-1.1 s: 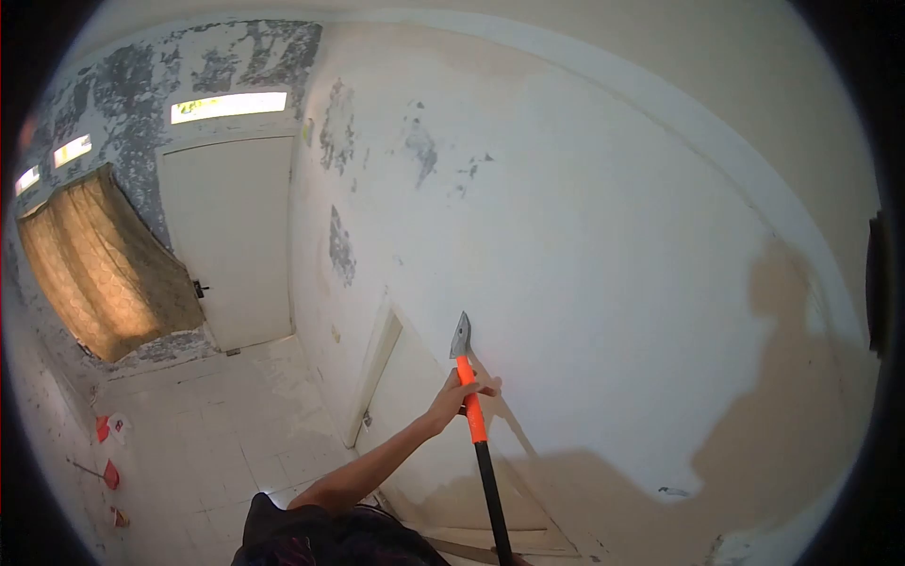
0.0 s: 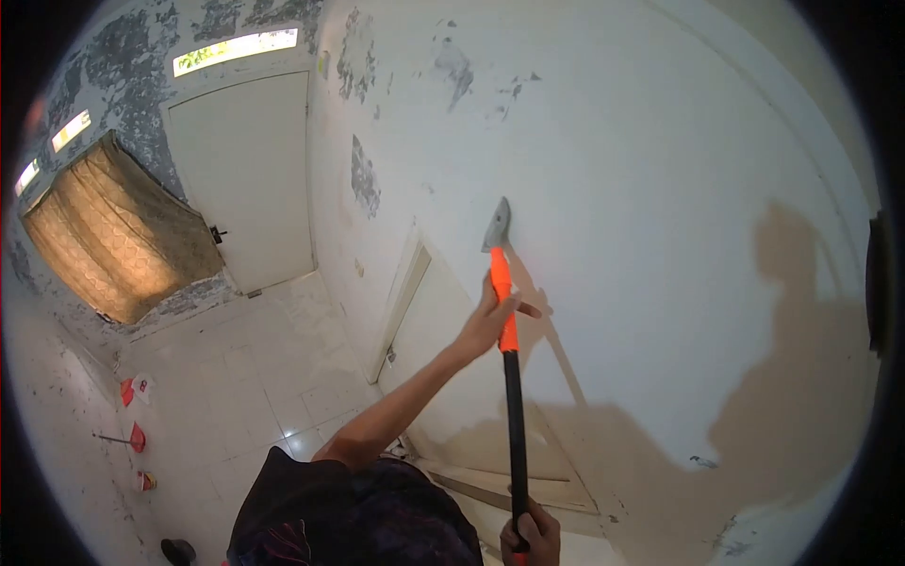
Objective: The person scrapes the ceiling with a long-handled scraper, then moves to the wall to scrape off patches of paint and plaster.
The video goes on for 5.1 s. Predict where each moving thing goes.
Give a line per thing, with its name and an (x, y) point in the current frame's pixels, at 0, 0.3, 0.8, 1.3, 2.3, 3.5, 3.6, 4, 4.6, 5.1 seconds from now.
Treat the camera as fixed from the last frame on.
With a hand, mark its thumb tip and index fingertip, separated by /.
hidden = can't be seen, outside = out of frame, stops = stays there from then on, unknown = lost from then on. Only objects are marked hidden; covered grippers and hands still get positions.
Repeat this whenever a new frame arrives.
long-handled orange and black scraper: (512, 376) (505, 374) (491, 369) (494, 375) (604, 423) (622, 372) (629, 342) (642, 249) (629, 204) (621, 195)
left hand: (515, 293)/(499, 268) (509, 288)/(502, 271) (490, 287)/(486, 274) (489, 308)/(479, 298) (633, 351)/(604, 280) (652, 352)/(660, 279) (658, 314)/(662, 246) (645, 187)/(639, 153) (621, 139)/(613, 115) (610, 126)/(602, 104)
right hand: (525, 513)/(509, 500) (525, 503)/(510, 492) (519, 487)/(506, 478) (528, 492)/(511, 493) outside/(567, 538) (576, 541)/(574, 490) (589, 527)/(587, 476) (644, 470)/(637, 413) (668, 426)/(645, 377) (670, 429)/(638, 367)

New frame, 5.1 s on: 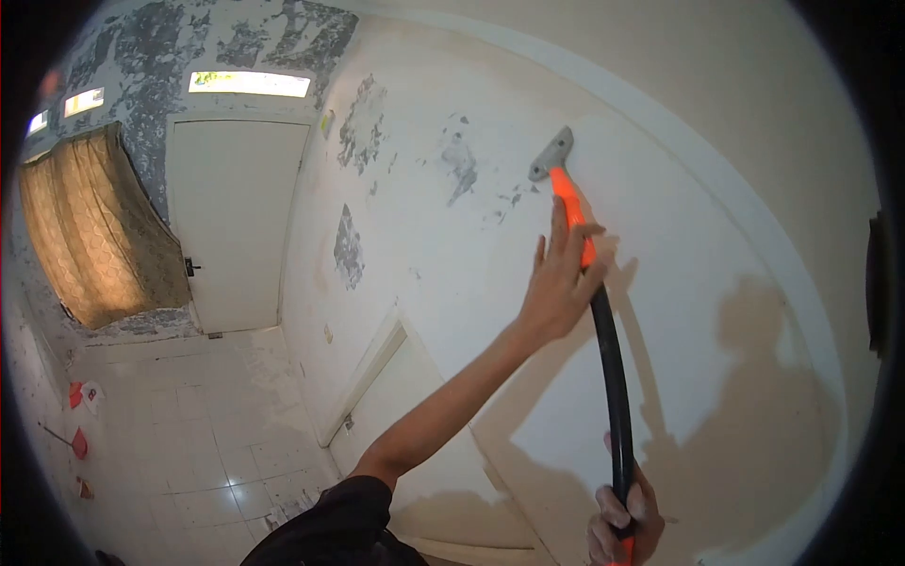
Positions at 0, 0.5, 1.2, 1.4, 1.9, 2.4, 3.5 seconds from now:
long-handled orange and black scraper: (602, 311) (604, 304) (612, 319) (610, 318) (599, 301) (589, 294) (558, 249)
left hand: (600, 253)/(595, 230) (598, 261)/(597, 238) (600, 260)/(597, 240) (600, 260)/(597, 246) (582, 249)/(588, 236) (570, 248)/(575, 234) (537, 181)/(537, 162)
right hand: (637, 484)/(606, 442) (639, 486)/(622, 482) (649, 488)/(635, 500) (650, 489)/(635, 495) (652, 465)/(613, 428) (641, 447)/(604, 415) (619, 367)/(579, 337)

